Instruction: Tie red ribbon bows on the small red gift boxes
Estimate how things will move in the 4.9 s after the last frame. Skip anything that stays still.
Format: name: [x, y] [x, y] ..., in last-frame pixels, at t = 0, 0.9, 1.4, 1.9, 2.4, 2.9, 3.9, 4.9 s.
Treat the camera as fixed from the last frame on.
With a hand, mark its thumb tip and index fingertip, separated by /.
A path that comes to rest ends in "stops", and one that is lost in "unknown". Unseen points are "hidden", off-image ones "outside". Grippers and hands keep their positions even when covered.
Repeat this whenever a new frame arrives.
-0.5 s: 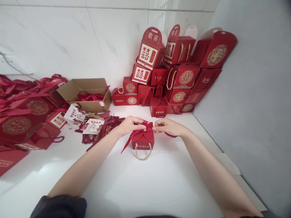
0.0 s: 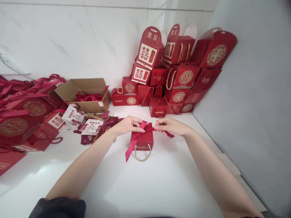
small red gift box with rope handle: [142, 139] [142, 139] [142, 139] [142, 139] [144, 140] [142, 141] [137, 142] [140, 141]
red satin ribbon: [144, 128] [141, 132] [141, 132] [140, 129] [143, 133] [142, 137] [137, 135] [144, 130]
left hand: [145, 132]/[147, 127] [145, 130]/[145, 128] [145, 128]/[141, 127] [142, 122]/[142, 129] [129, 128]/[134, 122] [139, 140]/[133, 132] [125, 141]/[126, 137] [145, 133]/[146, 132]
right hand: [155, 128]/[158, 132] [145, 127]/[143, 122] [144, 127]/[146, 127] [143, 128]/[145, 127] [160, 130]/[160, 127] [152, 143]/[156, 138] [152, 136]/[153, 139] [153, 133]/[157, 136]

